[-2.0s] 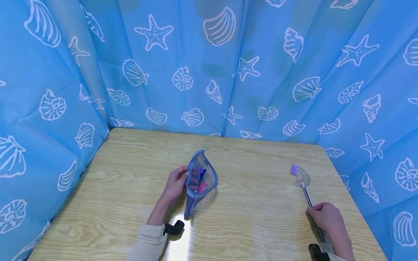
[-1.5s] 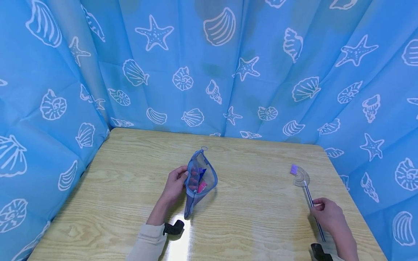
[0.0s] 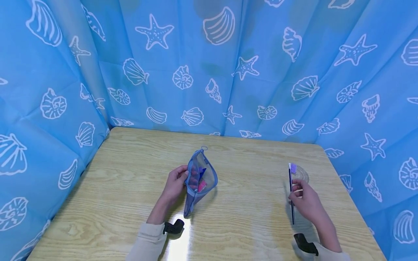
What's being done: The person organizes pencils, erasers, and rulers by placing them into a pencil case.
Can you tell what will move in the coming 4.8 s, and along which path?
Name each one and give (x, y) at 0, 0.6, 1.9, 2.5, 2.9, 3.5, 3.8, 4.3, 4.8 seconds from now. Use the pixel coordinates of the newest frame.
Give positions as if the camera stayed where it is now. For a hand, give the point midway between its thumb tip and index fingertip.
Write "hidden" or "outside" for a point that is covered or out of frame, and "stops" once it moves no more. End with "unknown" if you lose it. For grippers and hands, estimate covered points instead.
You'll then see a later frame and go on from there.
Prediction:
dark blue pencil: (291, 194) (277, 186) (245, 175) (234, 164) (223, 159) (213, 166) (209, 170) (207, 174) (205, 176)
right hand: (290, 186) (276, 179) (247, 168) (237, 157) (228, 152) (217, 159) (213, 162) (210, 166) (209, 168)

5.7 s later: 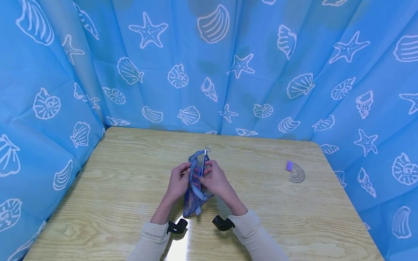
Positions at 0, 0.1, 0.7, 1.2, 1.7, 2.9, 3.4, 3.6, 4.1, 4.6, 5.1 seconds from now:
right hand: (206, 169) (206, 168) (208, 168) (210, 167) (207, 169) (208, 166) (207, 168) (207, 168) (208, 167) (211, 168) (246, 167)

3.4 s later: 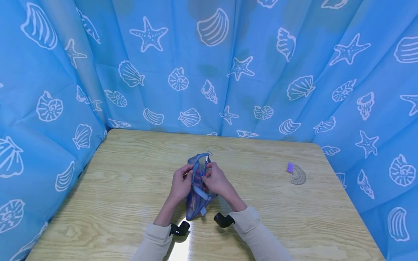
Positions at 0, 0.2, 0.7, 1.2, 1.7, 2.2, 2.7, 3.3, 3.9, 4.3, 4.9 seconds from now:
right hand: (207, 170) (207, 170) (208, 169) (211, 169) (246, 168) (278, 167) (291, 166) (292, 167) (291, 167) (290, 168) (287, 168)

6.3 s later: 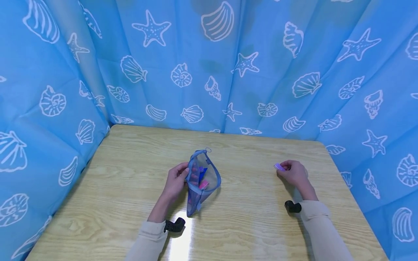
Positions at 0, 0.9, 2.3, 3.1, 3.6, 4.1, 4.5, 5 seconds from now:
purple eraser: (280, 167) (277, 165) (245, 172) (220, 172) (212, 175) (206, 177) (204, 185) (204, 185)
right hand: (279, 168) (276, 166) (246, 172) (222, 171) (215, 174) (210, 177) (211, 175) (226, 173)

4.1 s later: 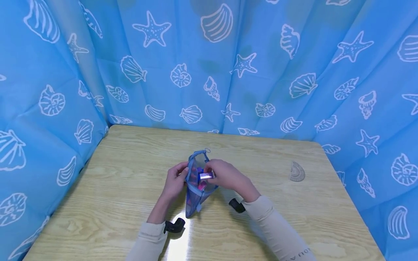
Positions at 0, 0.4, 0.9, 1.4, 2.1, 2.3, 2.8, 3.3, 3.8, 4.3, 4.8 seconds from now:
clear plastic protractor: (297, 172) (297, 172) (297, 172) (297, 172) (297, 172) (297, 172) (298, 172) (299, 172) (298, 171) (290, 169) (290, 168)
right hand: (209, 176) (211, 174) (225, 172) (242, 173) (281, 167) (291, 167) (304, 169) (303, 171) (300, 171) (292, 168) (290, 167)

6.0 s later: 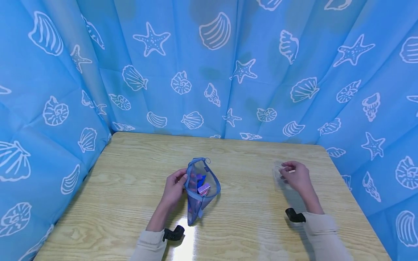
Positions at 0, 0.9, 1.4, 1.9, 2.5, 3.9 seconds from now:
clear plastic protractor: (280, 173) (258, 175) (243, 176) (231, 170) (217, 171) hidden
right hand: (281, 166) (260, 168) (247, 169) (236, 165) (223, 166) (223, 174)

